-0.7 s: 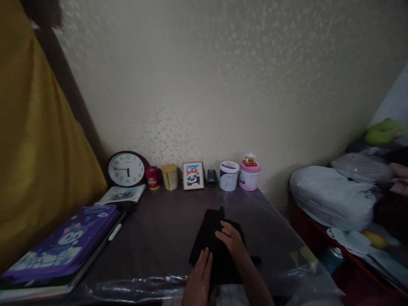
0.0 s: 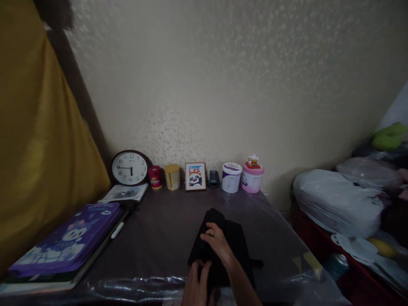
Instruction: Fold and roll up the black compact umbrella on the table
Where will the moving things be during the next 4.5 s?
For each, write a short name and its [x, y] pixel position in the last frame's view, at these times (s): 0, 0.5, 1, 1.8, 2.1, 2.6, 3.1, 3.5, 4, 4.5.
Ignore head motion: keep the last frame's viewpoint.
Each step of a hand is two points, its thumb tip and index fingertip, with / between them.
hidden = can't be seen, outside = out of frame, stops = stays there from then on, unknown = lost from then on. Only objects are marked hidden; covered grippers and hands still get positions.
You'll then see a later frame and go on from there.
left hand: [204, 292]/[209, 260] [204, 290]/[206, 269] [203, 289]/[203, 266] [194, 279]/[200, 279] [205, 258]/[208, 249] [212, 279]/[203, 252] [213, 277]/[210, 251] [211, 291]/[206, 251] [207, 289]/[204, 263] [217, 283]/[222, 264]
right hand: [203, 235]/[204, 225] [205, 235]/[202, 235] [209, 236]/[204, 229] [198, 258]/[190, 260] [191, 285]/[182, 274] [249, 246]/[247, 241] [240, 240]/[239, 237] [223, 227]/[220, 221] [203, 229]/[207, 218] [203, 229]/[203, 223]

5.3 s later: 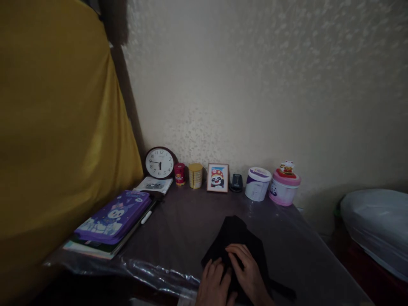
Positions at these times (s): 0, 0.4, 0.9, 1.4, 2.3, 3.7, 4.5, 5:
black compact umbrella: [236, 255] [235, 255] [236, 258] [236, 261] [232, 260] [233, 258] [227, 256] [227, 255]
left hand: [236, 295]/[232, 270] [236, 292]/[232, 269] [230, 291]/[231, 270] [229, 291]/[231, 270] [219, 296]/[230, 270] [211, 290]/[226, 264] [205, 285]/[218, 260] [205, 284]/[218, 259]
right hand: [230, 254]/[225, 251] [234, 231]/[229, 225] [221, 245]/[214, 247] [272, 264]/[267, 261] [253, 265]/[248, 264] [259, 250]/[260, 255] [254, 248]/[253, 248] [251, 239]/[250, 242]

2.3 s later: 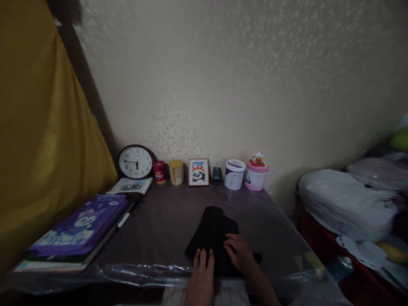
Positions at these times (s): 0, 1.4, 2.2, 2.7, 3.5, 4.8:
black compact umbrella: [212, 242] [213, 241] [209, 240] [208, 239] [204, 240] [202, 240]
left hand: [201, 275]/[211, 251] [194, 272]/[207, 247] [188, 269]/[200, 245] [188, 268]/[200, 245] [189, 276]/[198, 249] [191, 275]/[193, 248]
right hand: [231, 242]/[226, 243] [236, 230]/[237, 234] [232, 229]/[232, 230] [228, 222]/[228, 224] [205, 210]/[207, 206] [204, 210]/[199, 207]

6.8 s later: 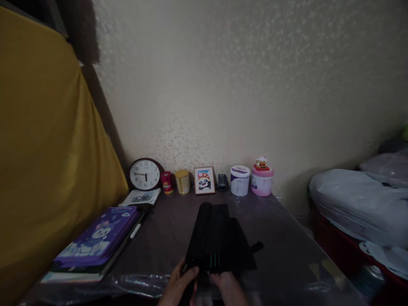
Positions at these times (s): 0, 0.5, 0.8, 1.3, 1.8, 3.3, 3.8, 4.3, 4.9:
left hand: [199, 264]/[197, 260] [204, 273]/[200, 263] [206, 279]/[198, 262] [206, 280]/[201, 265] [205, 283]/[198, 262] unknown

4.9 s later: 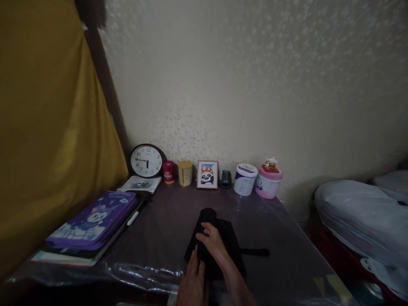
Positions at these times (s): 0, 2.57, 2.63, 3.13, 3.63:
right hand: [198, 235]/[200, 224] [271, 221]/[264, 219] [265, 221]/[259, 220] [238, 236]/[236, 232] [226, 246]/[225, 239]

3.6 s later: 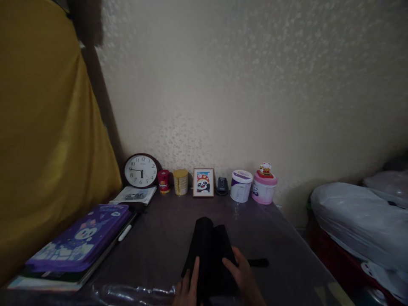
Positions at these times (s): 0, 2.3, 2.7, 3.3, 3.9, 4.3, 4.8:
right hand: [223, 258]/[222, 250] [197, 262]/[189, 258] [189, 281]/[183, 271] [219, 276]/[211, 272] [222, 258]/[216, 250] [227, 244]/[225, 241] [212, 245]/[213, 234]

